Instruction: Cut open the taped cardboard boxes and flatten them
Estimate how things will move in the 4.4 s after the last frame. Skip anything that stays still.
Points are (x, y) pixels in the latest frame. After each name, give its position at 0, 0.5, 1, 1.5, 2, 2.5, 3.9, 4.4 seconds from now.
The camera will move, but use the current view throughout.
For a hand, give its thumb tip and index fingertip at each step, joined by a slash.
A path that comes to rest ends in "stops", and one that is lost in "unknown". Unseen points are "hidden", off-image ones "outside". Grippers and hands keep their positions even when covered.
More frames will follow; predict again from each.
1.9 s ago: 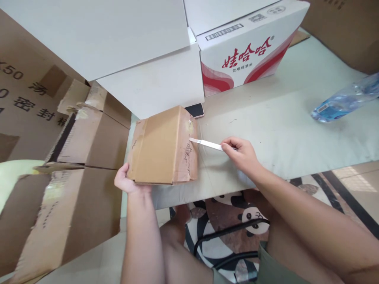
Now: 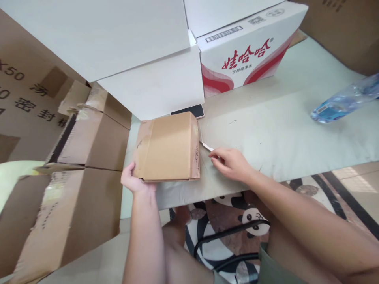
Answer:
white utility knife: (213, 151) (207, 147) stops
right hand: (213, 160)/(208, 160) (203, 167)/(196, 156) (201, 169)/(196, 158) (203, 167)/(199, 158) (205, 165)/(202, 158) stops

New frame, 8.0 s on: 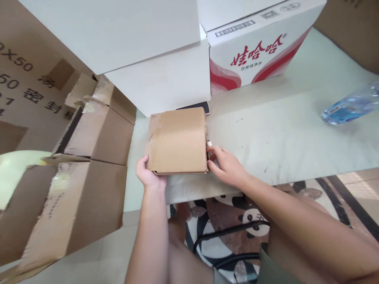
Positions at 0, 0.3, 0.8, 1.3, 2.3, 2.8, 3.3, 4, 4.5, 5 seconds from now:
white utility knife: (210, 144) (210, 144) (209, 145) (210, 145) (210, 145) (210, 145) (210, 145) (210, 145) (213, 148) (222, 141)
right hand: (209, 162)/(205, 155) (209, 162)/(205, 155) (209, 162)/(205, 156) (209, 163)/(206, 156) (209, 163)/(206, 156) (209, 163)/(206, 156) (210, 163)/(206, 157) (210, 163)/(207, 157) (212, 158)/(215, 162) (221, 153)/(218, 150)

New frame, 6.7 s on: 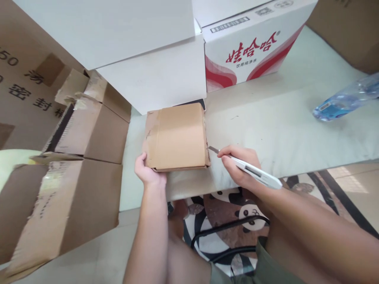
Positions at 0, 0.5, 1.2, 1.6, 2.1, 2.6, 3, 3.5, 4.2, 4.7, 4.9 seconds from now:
small brown cardboard box: (176, 138) (176, 137) (166, 125) (175, 121) (194, 121) (192, 125) (170, 124) (165, 128) (188, 134) (207, 148) (209, 149)
white utility knife: (250, 169) (239, 171) (216, 144) (216, 144) (216, 144) (216, 144) (216, 144) (216, 144) (235, 139) (350, 148) (332, 145)
left hand: (144, 152)/(149, 147) (145, 152)/(150, 147) (143, 151)/(149, 145) (172, 150)/(177, 144) (182, 151)/(182, 158) (171, 149)/(169, 148) (162, 166)/(117, 151) (186, 161)/(124, 153) (203, 174)/(176, 176) (213, 187)/(213, 197) (214, 188)/(216, 199)
right hand: (224, 157)/(217, 162) (220, 158)/(219, 163) (208, 164)/(202, 154) (201, 167)/(201, 139) (213, 143)/(218, 124) (221, 134)/(216, 127) (200, 154)/(203, 145) (193, 166)/(192, 156) (232, 141)/(226, 136) (280, 133)/(271, 126) (266, 138)/(263, 129)

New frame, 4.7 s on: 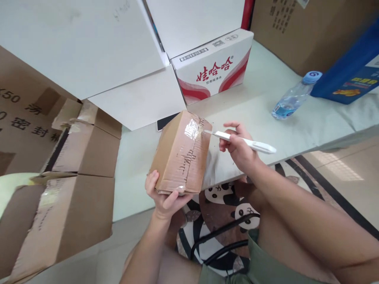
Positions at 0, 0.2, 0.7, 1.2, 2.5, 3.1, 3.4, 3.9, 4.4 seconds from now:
white utility knife: (244, 143) (241, 142) (253, 141) (237, 153) (218, 166) (236, 161) (243, 155) (238, 152) (230, 158)
left hand: (193, 187)/(180, 191) (194, 188)/(182, 192) (195, 190)/(182, 194) (196, 193)/(186, 194) (200, 188)/(192, 190) (197, 187)/(191, 188) (198, 187)/(191, 189) (197, 188)/(193, 190) (197, 188)/(194, 189)
right hand: (227, 136)/(224, 131) (221, 141)/(219, 134) (231, 130)/(228, 137) (215, 143)/(217, 141) (206, 156)/(208, 154) (213, 152)/(214, 152) (223, 149)/(224, 151) (219, 142)/(220, 141) (212, 147)/(214, 145)

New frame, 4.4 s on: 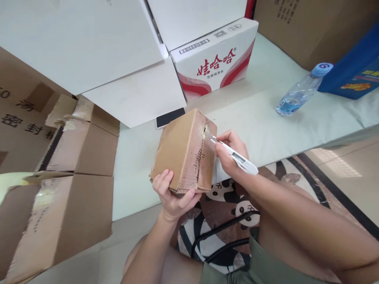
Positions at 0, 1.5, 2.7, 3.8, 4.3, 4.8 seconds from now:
small brown cardboard box: (185, 152) (184, 151) (149, 146) (173, 141) (170, 157) (162, 158)
white utility knife: (236, 156) (230, 160) (214, 152) hidden hidden (207, 138)
left hand: (198, 186)/(196, 188) (198, 185)/(197, 188) (115, 177)/(129, 165) (152, 173)/(153, 159) unknown
right hand: (215, 144)/(216, 142) (209, 148)/(212, 146) (218, 150)/(209, 139) (201, 153)/(202, 152) (203, 148)/(210, 155) (208, 140)/(208, 134)

